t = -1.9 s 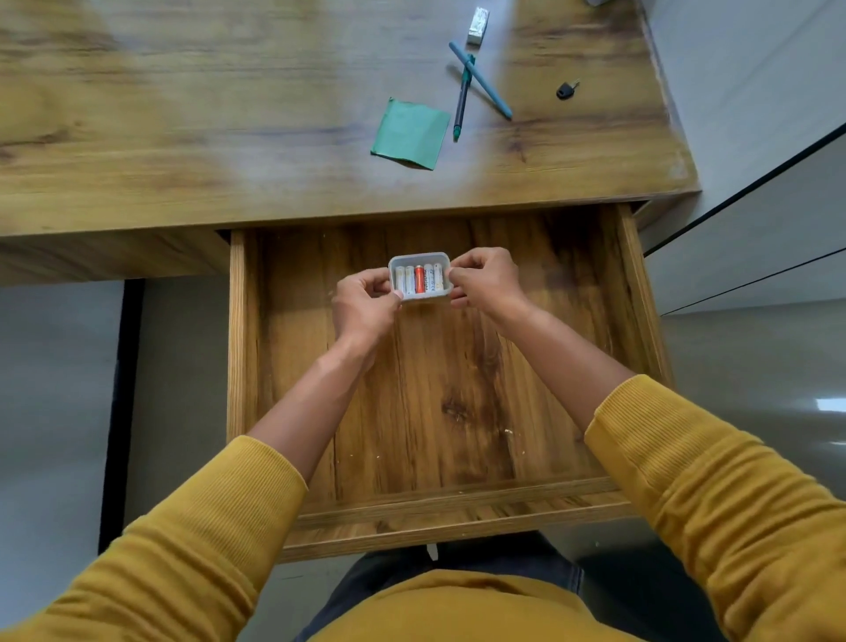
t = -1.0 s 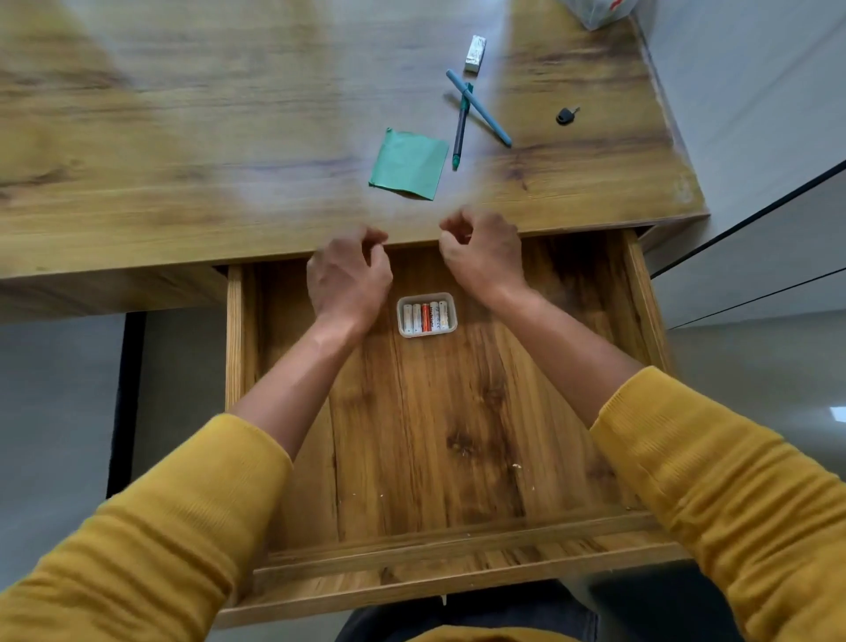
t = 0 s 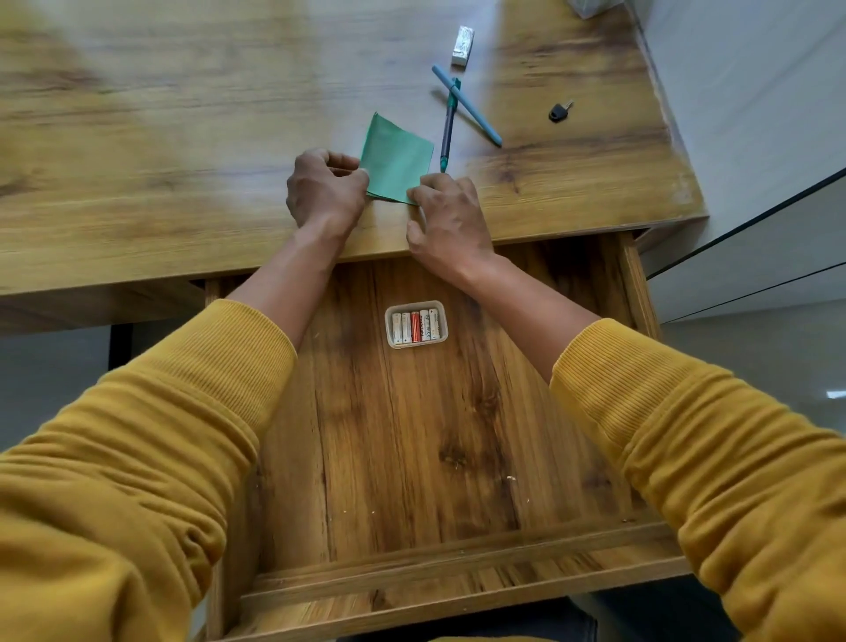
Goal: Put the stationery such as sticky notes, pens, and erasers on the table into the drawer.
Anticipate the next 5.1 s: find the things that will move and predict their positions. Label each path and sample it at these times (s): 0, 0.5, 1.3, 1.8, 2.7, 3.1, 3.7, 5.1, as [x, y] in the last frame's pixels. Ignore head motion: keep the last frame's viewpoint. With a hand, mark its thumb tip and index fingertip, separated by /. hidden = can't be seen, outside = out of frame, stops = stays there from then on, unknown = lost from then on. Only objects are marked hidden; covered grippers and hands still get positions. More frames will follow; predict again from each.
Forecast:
green sticky note pad: [397, 161] [378, 167] [444, 351] [494, 377] stops
black pen with green cap: [449, 126] [449, 126] [449, 126] [449, 126] [449, 126] [449, 126] [450, 118] [348, 411]
light blue pen: [467, 106] [467, 106] [467, 106] [467, 106] [467, 106] [467, 106] [469, 94] [373, 405]
left hand: [361, 168]/[356, 166] [346, 198]/[338, 191] [384, 322]/[396, 322] [466, 375]/[460, 372] [482, 296]/[476, 301] [439, 132]/[430, 133] [451, 131]/[443, 133] [353, 437]/[343, 437]
right hand: [414, 213]/[414, 192] [415, 206]/[433, 174] [464, 326]/[458, 321] [516, 363]/[523, 342] [507, 286]/[511, 281] [489, 130]/[491, 123] [490, 123]/[489, 123] [379, 436]/[385, 429]

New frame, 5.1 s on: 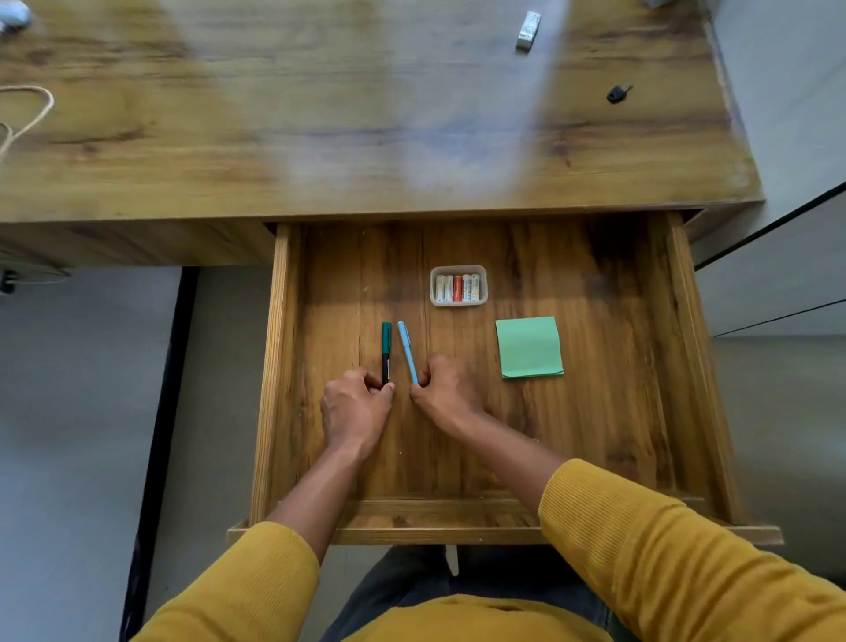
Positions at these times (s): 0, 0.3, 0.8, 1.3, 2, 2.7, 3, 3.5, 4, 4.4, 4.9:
light blue pen: [410, 360] [406, 360] [402, 378] stops
white eraser: [529, 30] [529, 30] [529, 30] [529, 30] [526, 45] [522, 60] [493, 159] [432, 325] [443, 355] [437, 356] [437, 356]
small black-headed key: [617, 94] [617, 94] [617, 94] [617, 94] [619, 90] [597, 123] [540, 205] [465, 331] [465, 346] [465, 356] [465, 356]
left hand: [390, 381]/[380, 380] [390, 381]/[380, 382] [420, 302]/[415, 316] [538, 125]/[531, 137] [536, 43]/[546, 12] [524, 61]/[530, 41] [508, 165]/[511, 135] [441, 331]/[442, 302] [455, 359]/[444, 330] [445, 400]/[445, 391] [441, 507]/[425, 488]
right hand: [413, 383]/[420, 378] [404, 379]/[413, 376] [452, 314]/[456, 320] [583, 131]/[582, 138] [623, 94]/[619, 84] [591, 127]/[597, 115] [529, 203]/[540, 194] [457, 340]/[461, 325] [461, 368]/[457, 353] [443, 400]/[446, 390] [466, 510]/[469, 493]

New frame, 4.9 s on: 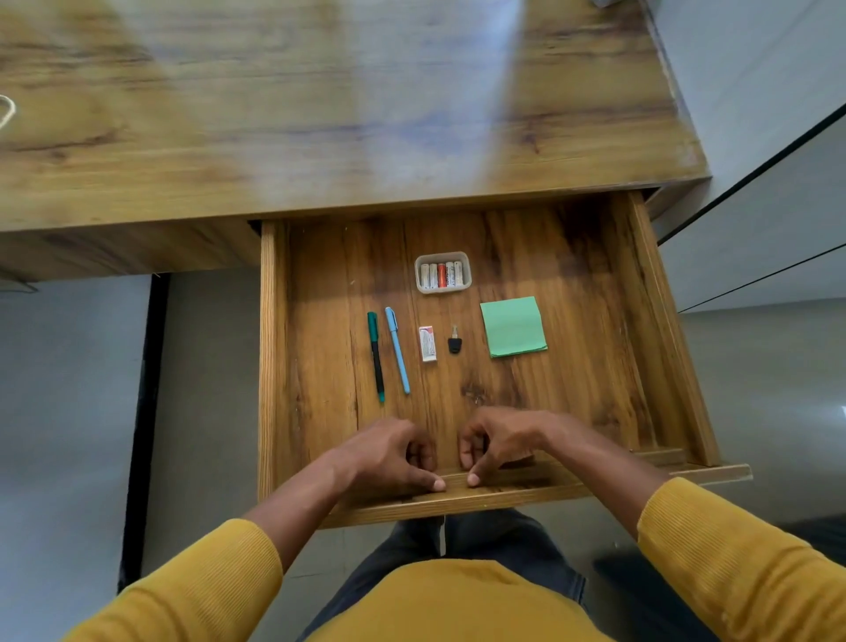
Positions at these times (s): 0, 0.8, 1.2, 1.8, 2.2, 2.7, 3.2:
wooden desk drawer: [473, 355] [465, 304] [462, 266] [452, 252] [446, 242] [447, 230] [434, 235]
left hand: [445, 481]/[426, 467] [450, 408]/[433, 396] [446, 371]/[438, 325] [437, 286]/[425, 181] [437, 255]/[426, 159] [429, 223]/[423, 173] [419, 219]/[416, 173]
right hand: [468, 481]/[469, 467] [460, 401]/[461, 394] [446, 345]/[447, 323] [460, 289]/[453, 170] [454, 258]/[443, 161] [458, 230]/[461, 175] [464, 210]/[469, 178]

